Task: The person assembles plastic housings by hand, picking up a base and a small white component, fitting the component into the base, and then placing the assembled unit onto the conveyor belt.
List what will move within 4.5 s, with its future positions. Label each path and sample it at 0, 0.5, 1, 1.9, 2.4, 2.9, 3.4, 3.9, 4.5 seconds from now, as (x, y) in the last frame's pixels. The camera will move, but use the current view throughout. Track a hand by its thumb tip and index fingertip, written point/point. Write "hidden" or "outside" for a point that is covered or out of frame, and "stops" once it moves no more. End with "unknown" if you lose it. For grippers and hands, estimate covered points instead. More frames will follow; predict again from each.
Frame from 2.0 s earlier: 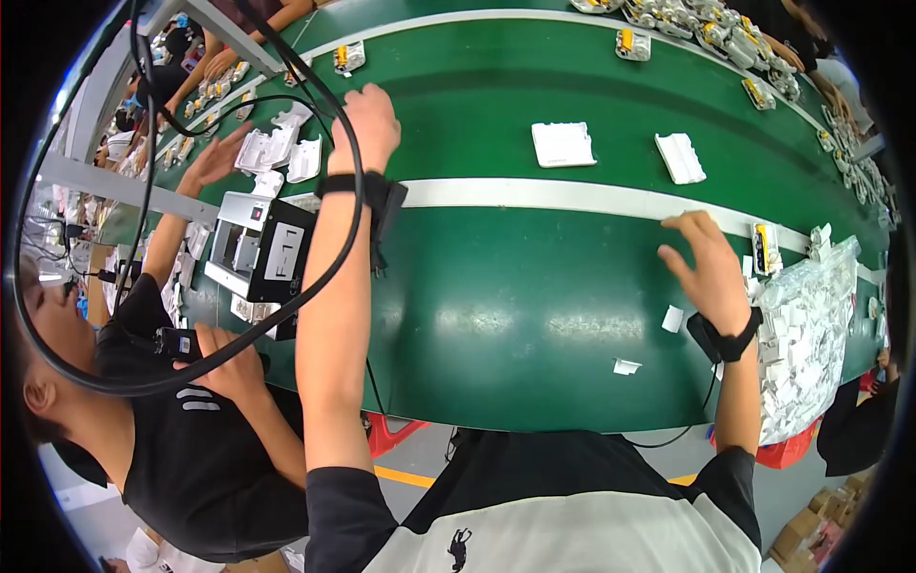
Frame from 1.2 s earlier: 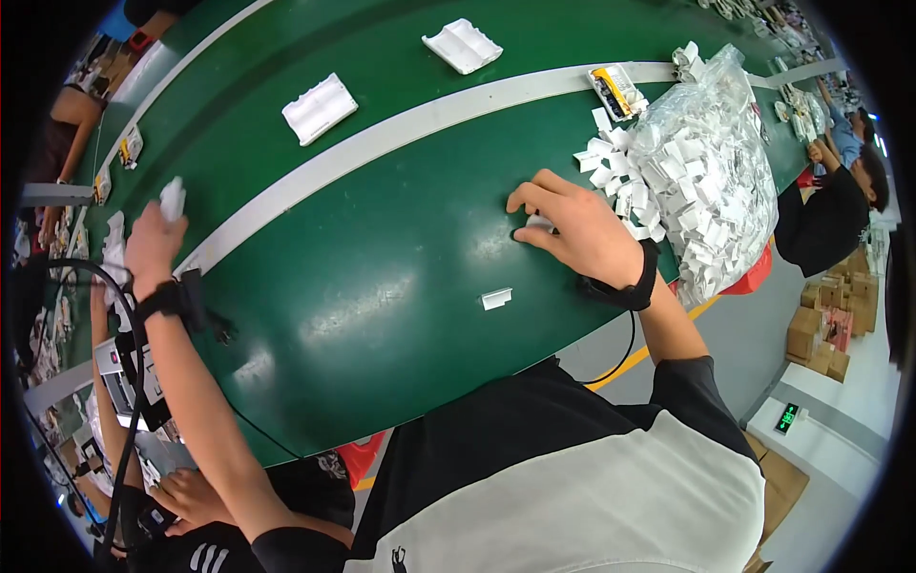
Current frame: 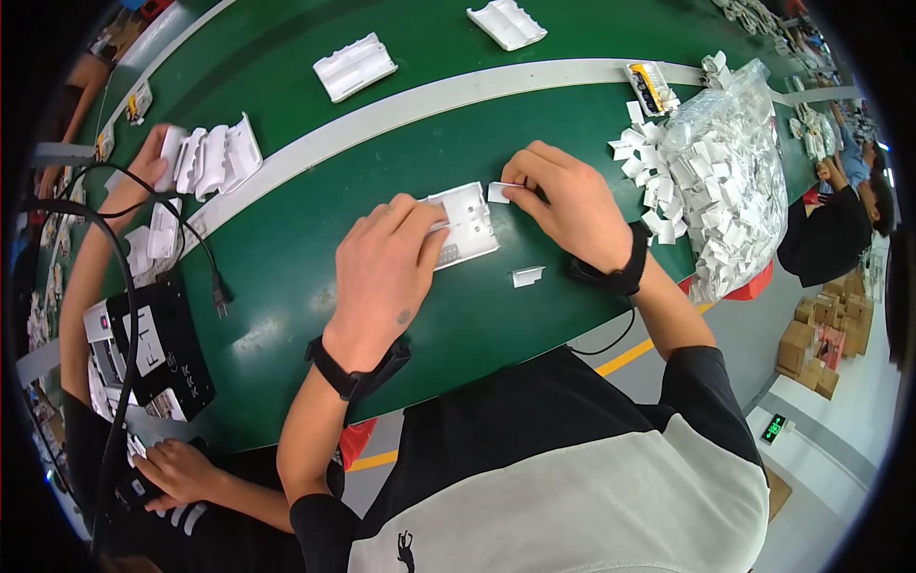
white plastic housing base: (455, 226) (453, 224) (452, 228) (458, 237) (458, 237) (447, 56) (431, 42) stops
white plastic housing base: hidden hidden (283, 258) (283, 258) (283, 258) (283, 258) (283, 258) (345, 235) (394, 208)
white plastic housing base: hidden hidden (291, 309) (291, 309) (291, 309) (288, 301) (284, 294) (427, 286) (427, 286)
small white plastic clip: (501, 192) (469, 214) hidden hidden hidden hidden hidden hidden hidden
small white plastic clip: (528, 276) (528, 276) (528, 276) (528, 276) (528, 276) (528, 276) (525, 274) (516, 237) (518, 208)
left hand: (440, 234)/(436, 224) (441, 225)/(436, 224) (439, 228)/(437, 226) (443, 223)/(439, 222) (448, 223)/(444, 215) (356, 282)/(349, 248) (330, 310)/(321, 281) (325, 229)/(313, 212) (361, 198)/(366, 183)
right hand: (512, 191)/(515, 182) (475, 216)/(474, 209) (472, 218)/(470, 212) (464, 218)/(455, 211) (465, 218)/(468, 208) (473, 57)/(483, 41) (534, 272)/(530, 260) (522, 229)/(525, 225) (522, 201)/(526, 194)

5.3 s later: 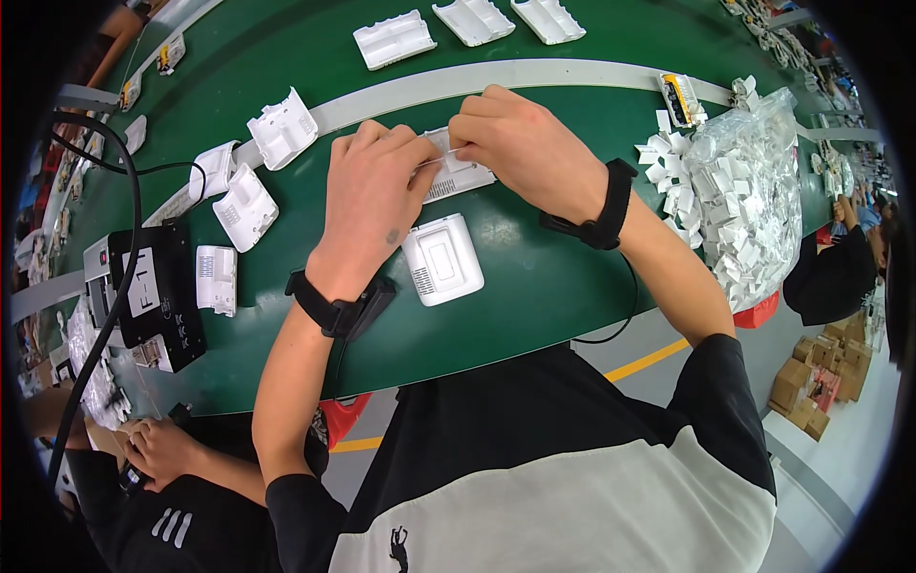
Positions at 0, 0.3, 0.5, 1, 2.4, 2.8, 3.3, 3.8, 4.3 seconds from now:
white plastic housing base: (454, 163) (455, 165) (456, 170) (473, 174) (275, 45) stops
white plastic housing base: (282, 129) (282, 129) (282, 129) (282, 129) (282, 129) (309, 119) (410, 138) (428, 143) (434, 146)
small white plastic clip: hidden hidden hidden hidden (643, 149) (628, 138) (551, 170) (487, 151) (436, 137)
left hand: (432, 167)/(430, 161) (435, 167)/(432, 161) (434, 168)/(429, 165) (457, 163)/(448, 159) (236, 54)/(242, 41) (281, 144)/(285, 129) (387, 127)/(358, 117) (410, 148)/(405, 139) (419, 147)/(412, 139)
right hand: (468, 152)/(471, 148) (469, 154)/(470, 150) (471, 157)/(467, 152) (479, 154)/(478, 143) (633, 151)/(631, 127) (627, 150)/(633, 133) (572, 190)/(570, 178) (502, 151)/(503, 143) (451, 134)/(443, 129)

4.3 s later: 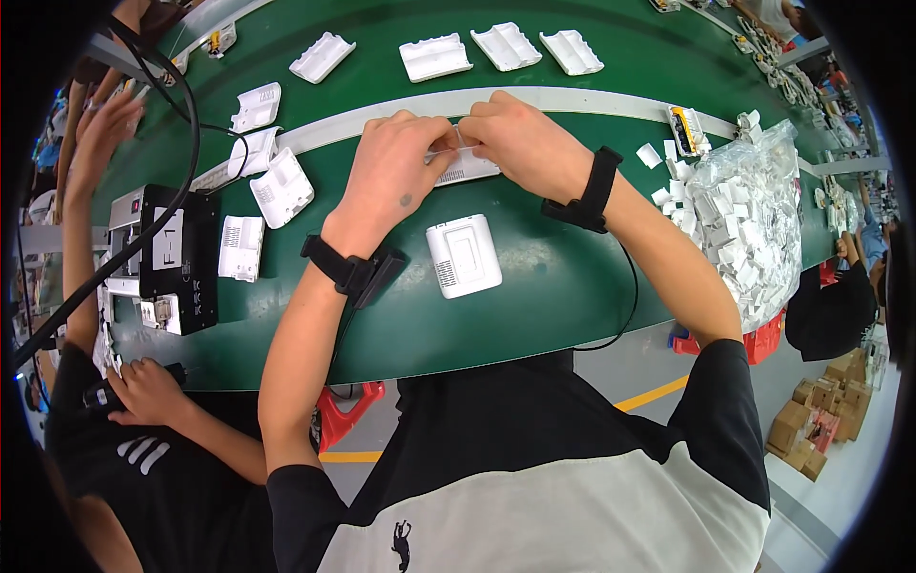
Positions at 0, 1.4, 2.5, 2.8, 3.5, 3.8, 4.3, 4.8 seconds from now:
white plastic housing base: (464, 155) (315, 51) (326, 68) (320, 69) (312, 62) stops
white plastic housing base: (256, 106) (256, 106) (256, 106) (256, 106) (263, 101) (272, 108) (398, 144) (445, 157)
small white plastic clip: (648, 155) (638, 160) (593, 163) (595, 165) (587, 159) (586, 160) (582, 155) (470, 153)
left hand: (449, 155)/(443, 148) (352, 62)/(344, 55) (322, 69)/(317, 65) (319, 67)/(315, 65) (260, 109)/(259, 101) (275, 96)/(269, 99) (365, 118)/(374, 107) (430, 174)/(433, 156)
right hand: (479, 147)/(472, 142) (641, 155)/(644, 148) (597, 162)/(605, 157) (598, 163)/(609, 161) (592, 160)/(606, 161) (590, 158)/(602, 159) (586, 153)/(599, 155) (476, 152)/(485, 142)

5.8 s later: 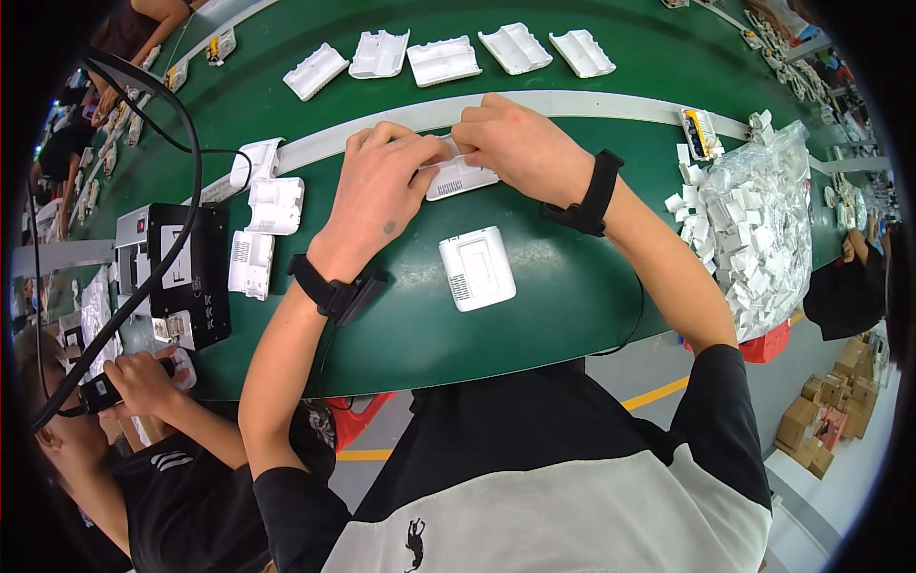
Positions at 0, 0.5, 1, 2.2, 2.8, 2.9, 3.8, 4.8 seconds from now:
white plastic housing base: (458, 169) (463, 176) (460, 182) (342, 88) stops
white plastic housing base: (255, 162) (255, 162) (255, 162) (255, 162) (276, 152) (302, 143) (488, 115) (501, 155)
small white plastic clip: hidden hidden hidden (653, 231) (628, 225) (625, 222) (565, 181) (500, 144)
left hand: (436, 171)/(441, 158) (456, 173)/(450, 165) (456, 176)/(448, 170) (268, 125)/(253, 116) (277, 170)/(272, 133) (299, 169)/(299, 121) (456, 119)/(467, 102) (484, 153)/(480, 151)
right hand: (469, 158)/(469, 152) (465, 174)/(467, 165) (475, 173)/(474, 163) (676, 214)/(678, 197) (636, 221)/(640, 218) (632, 217)/(635, 214) (572, 178)/(575, 174) (510, 148)/(512, 141)

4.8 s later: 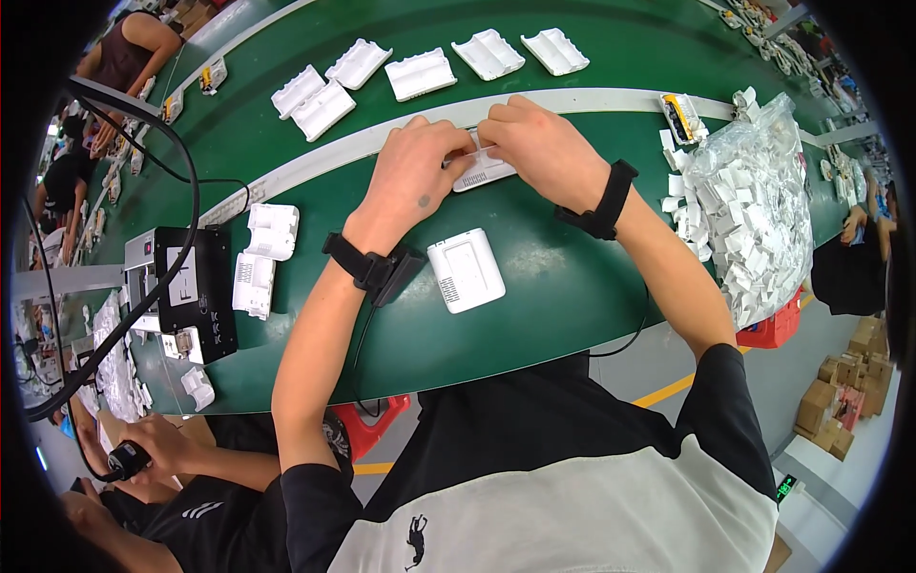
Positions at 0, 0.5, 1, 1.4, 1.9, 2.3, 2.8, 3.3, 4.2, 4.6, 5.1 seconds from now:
white plastic housing base: (481, 162) (480, 165) (486, 166) (487, 168) (492, 163) (317, 100) stops
white plastic housing base: (467, 271) (467, 271) (467, 271) (467, 271) (467, 271) (467, 271) (479, 273) (434, 199) (476, 218) (477, 212) (476, 210)
small white plastic clip: hidden hidden hidden hidden hidden hidden (676, 184) (574, 188) (515, 184) (498, 186) (486, 197)
left hand: (469, 162)/(465, 160) (472, 165)/(466, 162) (472, 163)/(470, 157) (477, 163)/(475, 159) (474, 153)/(470, 150) (339, 103)/(335, 100) (451, 300)/(477, 250) (470, 247)/(487, 187) (461, 219)/(458, 213) (461, 218)/(457, 213) (467, 214)/(461, 211)
right hand: (493, 155)/(494, 148) (493, 159)/(497, 152) (491, 160)/(497, 148) (499, 163)/(502, 149) (498, 156)/(497, 143) (675, 173)/(676, 156) (676, 183)/(681, 167) (582, 189)/(578, 180) (525, 183)/(523, 175) (511, 178)/(512, 171) (507, 194)/(497, 190)

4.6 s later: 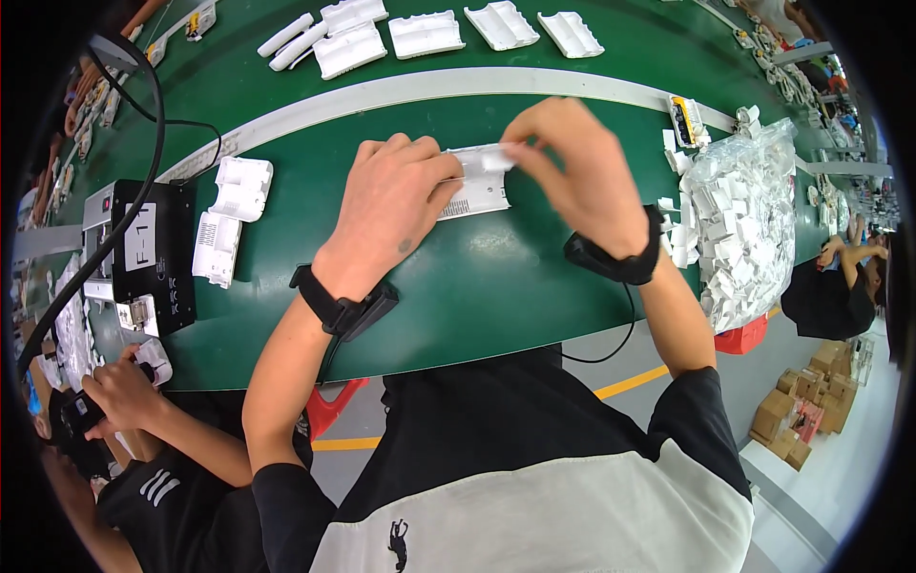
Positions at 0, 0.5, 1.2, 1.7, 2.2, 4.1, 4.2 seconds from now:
white plastic housing base: (469, 182) (470, 179) (472, 180) (479, 186) (450, 137) (342, 38) (342, 38)
white plastic housing base: (242, 188) (242, 188) (242, 188) (242, 188) (242, 188) (432, 197) (433, 196)
small white plastic clip: (498, 156) (480, 167) hidden hidden hidden hidden hidden
left hand: (449, 187)/(445, 181) (456, 183)/(450, 179) (459, 184)/(453, 177) (468, 176)/(468, 170) (437, 130)/(431, 126) (402, 192)/(400, 185) (404, 192)/(402, 186)
right hand: (513, 150)/(516, 143) (504, 166)/(494, 160) (495, 182)/(490, 173) (489, 179)/(485, 167) (547, 159)/(542, 133) (442, 177)/(429, 167) (444, 180)/(427, 169)

